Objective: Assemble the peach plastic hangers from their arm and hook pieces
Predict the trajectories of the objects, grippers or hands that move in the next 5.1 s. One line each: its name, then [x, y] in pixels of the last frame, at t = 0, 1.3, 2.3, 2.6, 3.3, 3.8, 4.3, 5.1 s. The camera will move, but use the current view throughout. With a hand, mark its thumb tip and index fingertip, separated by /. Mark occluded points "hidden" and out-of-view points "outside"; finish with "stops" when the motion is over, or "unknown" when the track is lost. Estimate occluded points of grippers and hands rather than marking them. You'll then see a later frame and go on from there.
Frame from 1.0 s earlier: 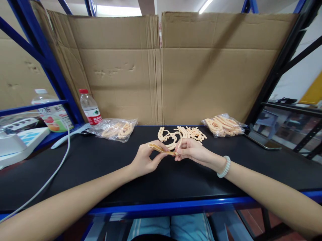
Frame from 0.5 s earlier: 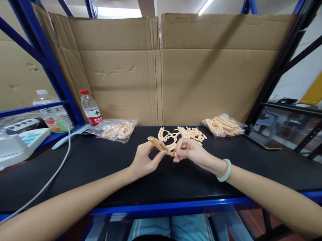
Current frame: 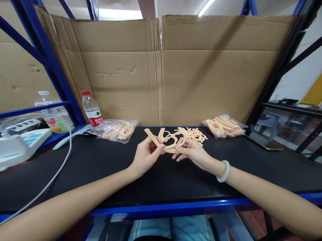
peach plastic hanger hook: [182, 139] [172, 143] [171, 143] [168, 147] [164, 148] [164, 147] [162, 146] [161, 133]
peach plastic hanger arm: hidden [182, 129] [187, 124] [184, 135] [182, 140] [182, 139] [179, 141] [188, 137]
left hand: [166, 146]/[162, 144] [176, 157]/[174, 155] [174, 156]/[170, 153] [173, 156]/[168, 152] [173, 159]/[171, 155] [173, 160]/[170, 156] [172, 156]/[168, 153] [163, 140]/[159, 140]
right hand: [175, 147]/[177, 149] [183, 136]/[181, 138] [184, 139]/[183, 130] [176, 151]/[176, 144] [176, 156]/[173, 151] [176, 156]/[174, 152] [172, 155]/[171, 150] [186, 138]/[188, 135]

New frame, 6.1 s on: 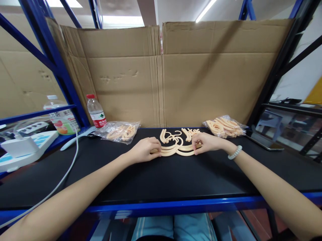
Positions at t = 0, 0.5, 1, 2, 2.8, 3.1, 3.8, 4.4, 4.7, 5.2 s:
peach plastic hanger arm: [190, 154] [187, 152] [184, 151] [183, 150] [184, 149] [186, 150] [191, 151] stops
left hand: [162, 155]/[161, 155] [160, 151]/[164, 147] [164, 151]/[169, 147] [164, 151]/[169, 148] [165, 151]/[169, 148] [165, 151]/[169, 148] [155, 142]/[160, 143] [153, 143]/[157, 142] [153, 137]/[156, 135] [161, 133]/[159, 129]
right hand: [194, 153]/[196, 152] [193, 148]/[190, 147] [181, 152]/[179, 146] [181, 153]/[183, 149] [182, 152]/[183, 149] unknown

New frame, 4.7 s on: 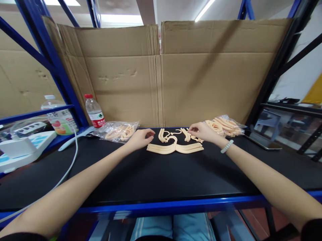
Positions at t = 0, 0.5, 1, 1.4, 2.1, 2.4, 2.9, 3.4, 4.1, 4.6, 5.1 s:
peach plastic hanger arm: [160, 136] [159, 136] [154, 134] [153, 135] [156, 130] [159, 146] [162, 150] [163, 155] [159, 146] stops
peach plastic hanger hook: [176, 132] [174, 132] [179, 120] [187, 127] [183, 128] [186, 142] [183, 140] [182, 140] [183, 139] [178, 142] [171, 146]
left hand: [152, 137]/[155, 135] [160, 133]/[158, 128] [158, 132]/[157, 128] [153, 134]/[153, 130] [156, 131]/[157, 131] [166, 146]/[164, 147] [168, 152]/[164, 152] [168, 158]/[170, 156] [167, 147]/[162, 148] [165, 143]/[160, 144] [175, 159]/[171, 155]
right hand: [189, 131]/[188, 133] [178, 132]/[177, 133] [182, 123]/[181, 124] [188, 123]/[185, 125] [183, 137]/[183, 126] [180, 148]/[181, 145] [180, 150]/[180, 149] [179, 151]/[181, 151] [177, 149]/[179, 149] [178, 146]/[179, 149] [178, 145]/[176, 143]

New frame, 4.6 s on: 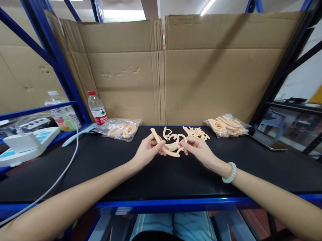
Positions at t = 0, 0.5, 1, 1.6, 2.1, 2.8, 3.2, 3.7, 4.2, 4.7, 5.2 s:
peach plastic hanger arm: [162, 145] [162, 146] [160, 142] [161, 143] [158, 143] [156, 143] [157, 145] [156, 145] [155, 144] [159, 142] [166, 159]
peach plastic hanger hook: [181, 140] [173, 144] [170, 142] [172, 141] [173, 141] [173, 141] [171, 143] [169, 144] [168, 140] [166, 131] [179, 145]
peach plastic hanger arm: hidden [186, 131] [187, 131] [189, 131] [182, 129] [183, 134] [182, 138] [180, 139] [181, 138] [191, 138] [193, 155]
left hand: [168, 141]/[162, 142] [178, 157]/[173, 153] [175, 151]/[170, 150] [176, 152]/[171, 152] [175, 152]/[171, 151] [174, 152]/[170, 150] [174, 155]/[172, 154] [174, 156]/[171, 153] [173, 150]/[170, 149] [163, 139]/[159, 139] [164, 160]/[161, 159]
right hand: [180, 144]/[181, 148] [181, 143]/[178, 141] [191, 135]/[188, 134] [188, 131]/[186, 133] [186, 132]/[184, 132] [178, 148]/[176, 145] [177, 152]/[175, 148] [177, 154]/[175, 150] [175, 153]/[174, 148] [191, 139]/[193, 135] [199, 155]/[201, 152]

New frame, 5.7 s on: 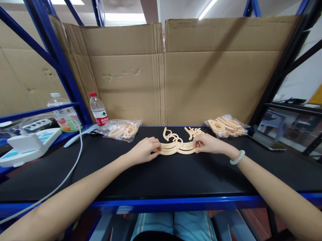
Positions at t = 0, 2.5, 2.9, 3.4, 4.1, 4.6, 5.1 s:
peach plastic hanger arm: [165, 134] [165, 134] [165, 134] [163, 132] [157, 124] [158, 132] [158, 135]
peach plastic hanger hook: [169, 133] [169, 133] [169, 133] [168, 131] [178, 123] [179, 131] [177, 131]
left hand: [158, 152]/[159, 153] [156, 145]/[160, 146] [163, 132]/[161, 133] [165, 134]/[162, 130] [160, 124]/[160, 126] [169, 134]/[163, 133] [173, 144]/[166, 140]
right hand: [197, 151]/[196, 150] [196, 194]/[186, 192] [175, 126]/[173, 127] [171, 131]/[173, 130] [180, 120]/[181, 121] [180, 127]/[183, 129] [173, 138]/[175, 138]

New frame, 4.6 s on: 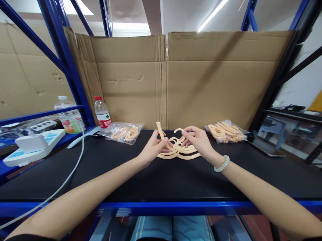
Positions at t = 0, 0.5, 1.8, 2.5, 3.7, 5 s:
peach plastic hanger hook: [181, 135] [179, 136] [179, 136] [180, 136] [172, 138] [170, 137]
peach plastic hanger arm: [191, 138] [191, 138] [191, 138] [191, 138] [190, 136] [178, 130]
left hand: [171, 137]/[165, 137] [175, 148]/[167, 144] [172, 148]/[169, 144] [173, 148]/[169, 144] [176, 149]/[172, 147] [176, 149]/[172, 145]
right hand: [182, 131]/[184, 133] [175, 141]/[176, 142] [177, 145]/[178, 146] [174, 145]/[178, 144] [194, 135]/[192, 136] [180, 138]/[181, 135]

